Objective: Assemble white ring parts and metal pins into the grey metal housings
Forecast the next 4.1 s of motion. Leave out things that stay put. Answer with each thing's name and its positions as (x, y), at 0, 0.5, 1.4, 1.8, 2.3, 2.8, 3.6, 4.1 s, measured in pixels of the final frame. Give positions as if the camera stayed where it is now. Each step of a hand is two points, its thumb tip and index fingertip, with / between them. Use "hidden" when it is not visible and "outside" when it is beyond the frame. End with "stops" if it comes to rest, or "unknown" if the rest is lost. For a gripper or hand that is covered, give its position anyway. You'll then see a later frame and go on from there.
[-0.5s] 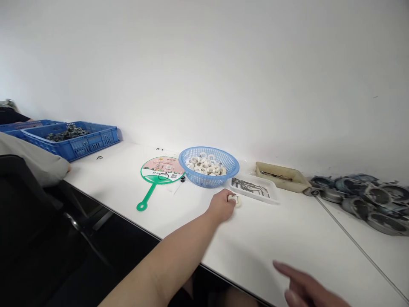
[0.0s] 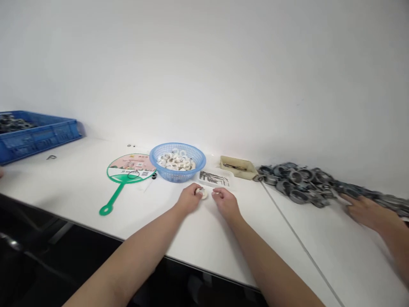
white ring part with metal fitting: (203, 194) (208, 199) stops
left hand: (202, 193)/(204, 190) (209, 201)/(207, 194) (209, 203)/(206, 203) (209, 203)/(206, 202) (208, 203)/(207, 200) (210, 204)/(207, 199) (210, 204)/(207, 200) (207, 202)/(207, 200)
right hand: (215, 192)/(214, 191) (210, 201)/(213, 205) (211, 203)/(216, 208) (229, 197)/(224, 198) (213, 203)/(217, 207) stops

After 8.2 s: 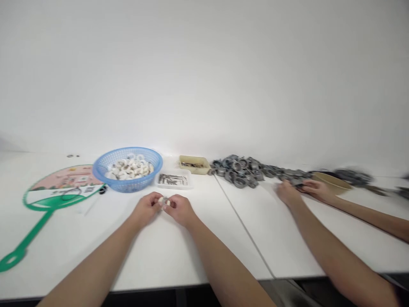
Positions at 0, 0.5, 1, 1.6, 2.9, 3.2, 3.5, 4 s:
right hand: (165, 207)/(169, 208) (163, 211)/(166, 210) (163, 210)/(167, 209) (164, 209)/(169, 210) (169, 200)/(172, 204) (167, 201)/(170, 204) (165, 204)/(167, 203) (173, 206)/(166, 202)

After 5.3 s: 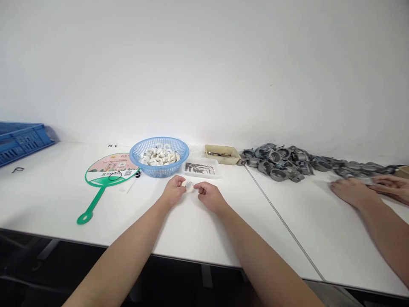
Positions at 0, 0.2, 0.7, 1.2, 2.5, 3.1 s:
left hand: (190, 188)/(186, 183) (189, 187)/(187, 183) (185, 185)/(184, 182) (186, 184)/(182, 181) (190, 181)/(186, 182) (189, 177)/(187, 183)

